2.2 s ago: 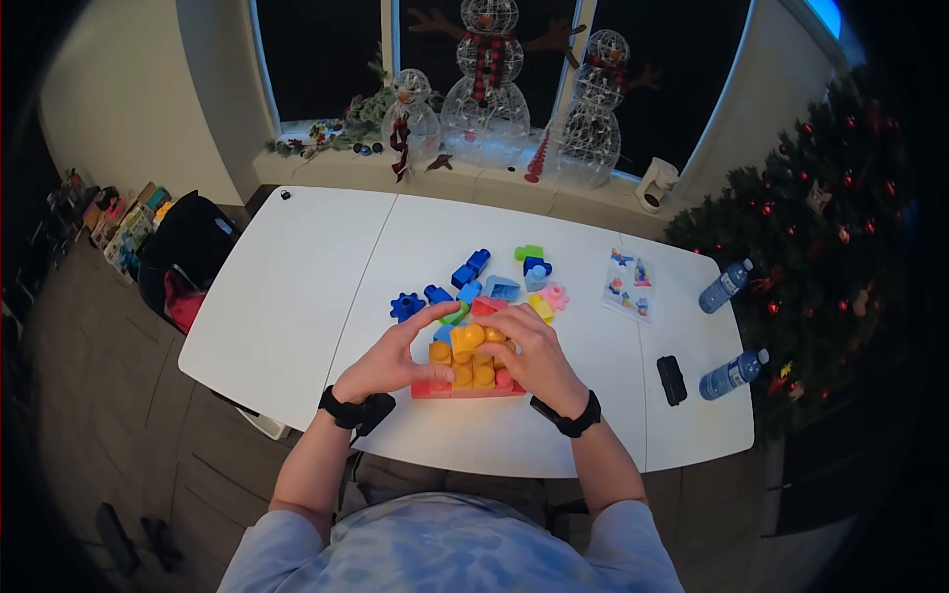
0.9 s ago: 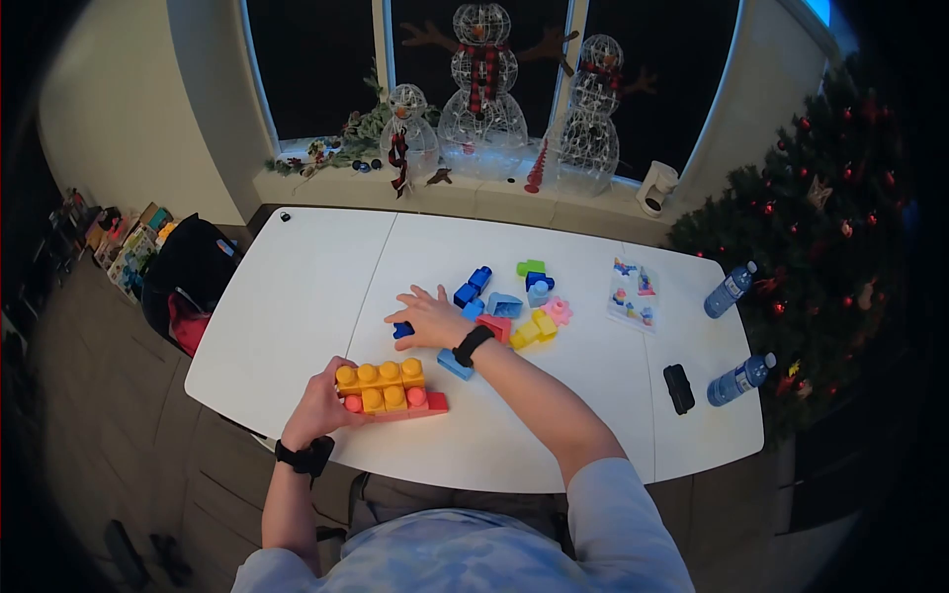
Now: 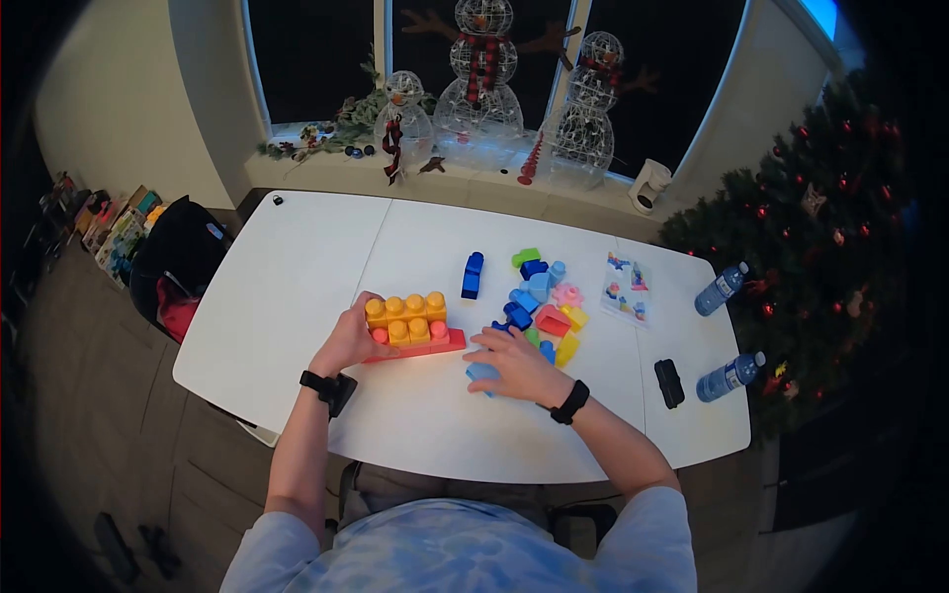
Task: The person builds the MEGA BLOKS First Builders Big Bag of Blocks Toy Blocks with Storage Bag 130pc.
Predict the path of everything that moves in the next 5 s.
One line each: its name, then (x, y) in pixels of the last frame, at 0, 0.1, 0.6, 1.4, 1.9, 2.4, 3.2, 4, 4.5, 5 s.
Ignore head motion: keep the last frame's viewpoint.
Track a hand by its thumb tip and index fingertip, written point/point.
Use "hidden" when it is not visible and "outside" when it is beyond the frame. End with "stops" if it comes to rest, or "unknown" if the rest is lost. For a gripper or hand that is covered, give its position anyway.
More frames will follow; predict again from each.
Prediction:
yellow block: (566, 348) (566, 348) (566, 348) (566, 348) (566, 348) (585, 363) (598, 354) (369, 305) (369, 304) (361, 305)
dark blue block: (474, 264) (474, 264) (474, 266) (497, 301) (497, 301) (497, 301) (497, 301) (497, 301) (493, 299) (490, 297)
dark blue block: (470, 286) (470, 286) (474, 285) (495, 320) stops
dark blue block: (517, 316) (518, 316) (533, 353) stops
dark blue block: (534, 268) (534, 268) (534, 268) (531, 272) (530, 301) stops
green block: (531, 338) (531, 342) (549, 376) stops
green block: (525, 256) (525, 256) (525, 256) (525, 256) (514, 295) stops
medium blue block: (523, 299) (524, 299) (524, 309) (523, 325) stops
medium blue block: (547, 353) (548, 355) (562, 380) stops
wide light blue sloped block: (482, 374) (484, 379) (519, 380) stops
light blue curved block: (538, 286) (539, 286) (548, 314) stops
dark blue gear block: (500, 329) (499, 335) (495, 354) stops
coral red curved block: (553, 320) (554, 320) (555, 330) (557, 346) stops
left hand: (397, 353)/(381, 306) (397, 353)/(382, 306) (399, 351)/(385, 303) (400, 350)/(384, 308) (398, 353)/(384, 313) (408, 348)/(394, 309) (412, 343)/(399, 301) (398, 325)/(392, 300) stops
right hand: (480, 383)/(469, 364) (482, 392)/(472, 376) (460, 285)/(461, 254) (515, 262)/(520, 240) (537, 289)/(529, 271) (587, 375)/(597, 352) (586, 364)/(594, 344) (391, 304)/(382, 284) (413, 276)/(407, 245) (486, 303)/(495, 287)

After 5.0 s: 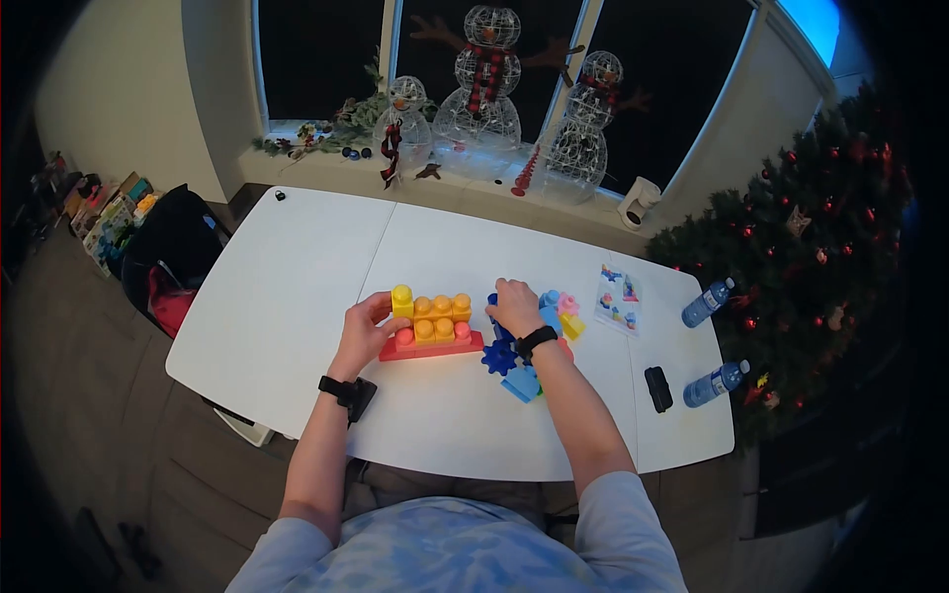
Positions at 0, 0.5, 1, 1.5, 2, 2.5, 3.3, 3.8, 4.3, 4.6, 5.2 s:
yellow block: (572, 326) (572, 326) (572, 326) (572, 326) (572, 326) (572, 326) (572, 326) (572, 326) (573, 323) (510, 286) (468, 299)
dark blue block: (495, 302) (505, 292) (432, 291) (424, 299) stops
dark blue block: (511, 322) (511, 322) (511, 322) (511, 322) (511, 322) (495, 276) (447, 295) stops
right hand: (489, 308)/(497, 293) (500, 303)/(512, 288) (435, 302)/(435, 276) (431, 311)/(431, 288) (483, 261)/(493, 236) (490, 287)/(490, 264) (448, 309)/(439, 280) (465, 291)/(471, 250) (568, 333)/(572, 313) (505, 301)/(505, 273) (469, 309)/(464, 285)

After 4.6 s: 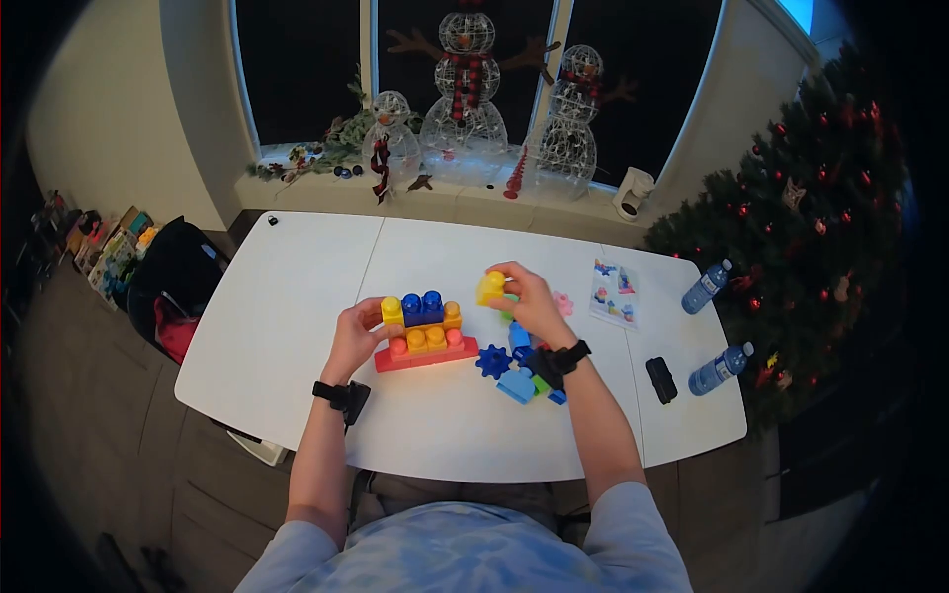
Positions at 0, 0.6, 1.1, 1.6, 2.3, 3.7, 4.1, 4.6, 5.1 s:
yellow block: (491, 289) (452, 305) (453, 306) (451, 304) (451, 304) (451, 304) (453, 299) (456, 293) (452, 303)
green block: (543, 384) (543, 384) (543, 384) (543, 384) (543, 384) (541, 310) (391, 294) (390, 306) (390, 298)
coral red curved block: (556, 349) (556, 349) (556, 349) (556, 349) (567, 341) hidden (591, 351) stops
right hand: (490, 305)/(488, 276) (456, 315)/(449, 292) (469, 318)/(477, 281) (520, 363)/(518, 341) (573, 350)/(590, 332) (533, 324)/(538, 293) (394, 300)/(382, 273) (393, 309)/(376, 283) (532, 331)/(537, 323)

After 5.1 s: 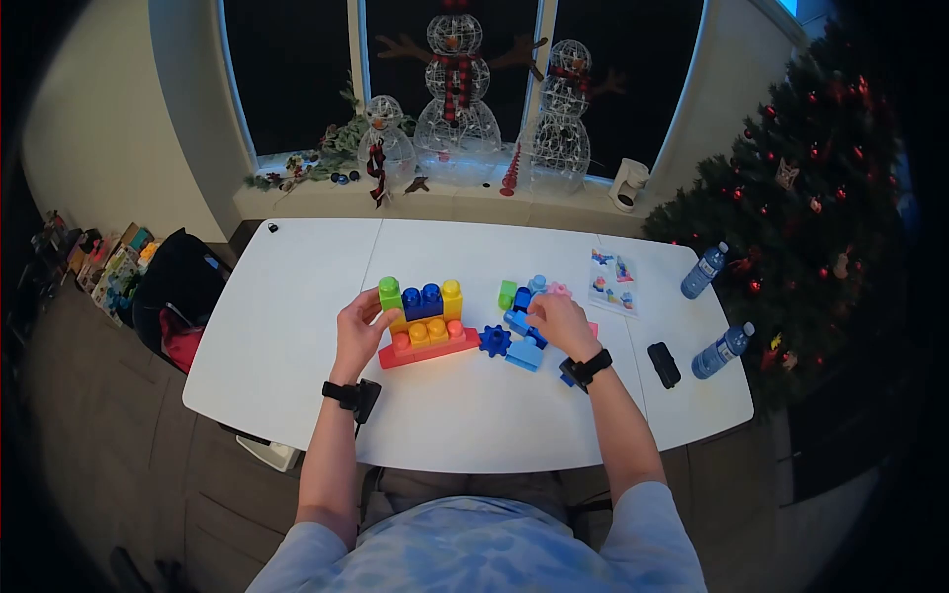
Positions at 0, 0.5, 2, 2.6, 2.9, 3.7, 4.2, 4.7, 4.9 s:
dark blue block: (537, 337) (542, 335) (411, 288) stops
dark blue block: (523, 298) (523, 298) (523, 298) (520, 270) (518, 255) (432, 282) stops
green block: (507, 294) (507, 294) (507, 294) (507, 294) (507, 294) (507, 294) (507, 294) (488, 265) (474, 262)
left hand: (397, 311)/(387, 289) (398, 311)/(389, 292) (412, 308)/(396, 275) stops
right hand: (531, 320)/(535, 313) (547, 344)/(545, 327) (528, 269)/(532, 257) (517, 295)/(521, 289) (516, 262)/(524, 243) (436, 297)/(433, 271) (486, 248)/(503, 232) (489, 273)/(488, 249) (477, 276)/(465, 246)

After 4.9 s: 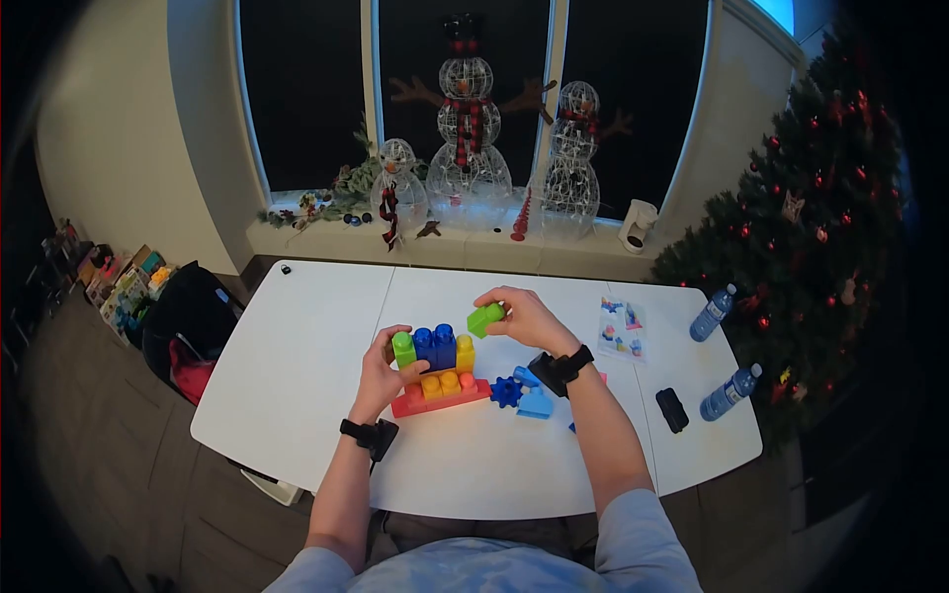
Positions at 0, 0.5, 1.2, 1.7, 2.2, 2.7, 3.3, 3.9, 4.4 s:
green block: (485, 319) (464, 336) stops
medium blue block: (529, 375) (529, 375) (529, 375) (529, 375) (529, 375) (524, 356) (416, 326) stops
left hand: (429, 366)/(410, 331) (428, 365)/(410, 331) (415, 386)/(376, 333) (410, 417)/(377, 364) (415, 419)/(391, 369) (427, 364)/(407, 329) (431, 359)/(414, 340) (429, 359)/(412, 331) (423, 348)/(411, 324)
right hand: (488, 332)/(476, 303) (467, 344)/(451, 321) (520, 319)/(524, 289) (554, 377)/(557, 351) (554, 376)/(555, 351) (531, 368)/(520, 352) (427, 340)/(416, 306) (513, 351)/(517, 318) (575, 443)/(574, 413)

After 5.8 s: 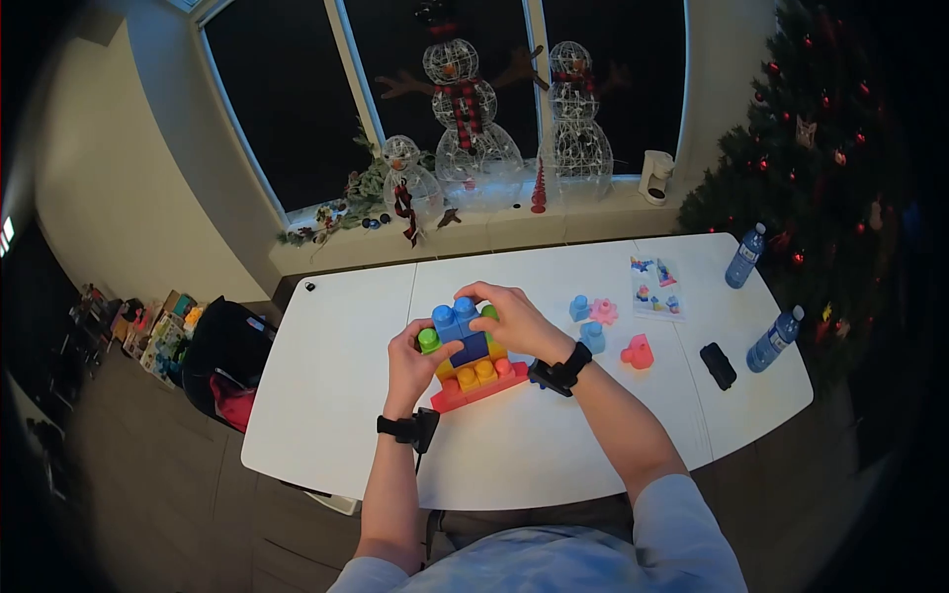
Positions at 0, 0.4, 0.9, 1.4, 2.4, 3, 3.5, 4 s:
wide light blue sloped block: (575, 381) (575, 381) (575, 381) (569, 378) (449, 311) stops
small light blue block: (580, 307) (580, 307) (580, 307) (580, 307) (580, 307) (580, 307) (521, 269) (442, 281)
left hand: (459, 345)/(442, 329) (462, 345)/(442, 321) (472, 331)/(452, 305) (473, 331)/(453, 308) (470, 331)/(452, 317) stops
right hand: (474, 323)/(459, 297) (499, 301)/(502, 255) (580, 340)/(592, 314) (562, 393)/(574, 367) (460, 317)/(437, 291) (555, 278)/(560, 248) (523, 280)/(521, 256) (452, 289)/(425, 265)

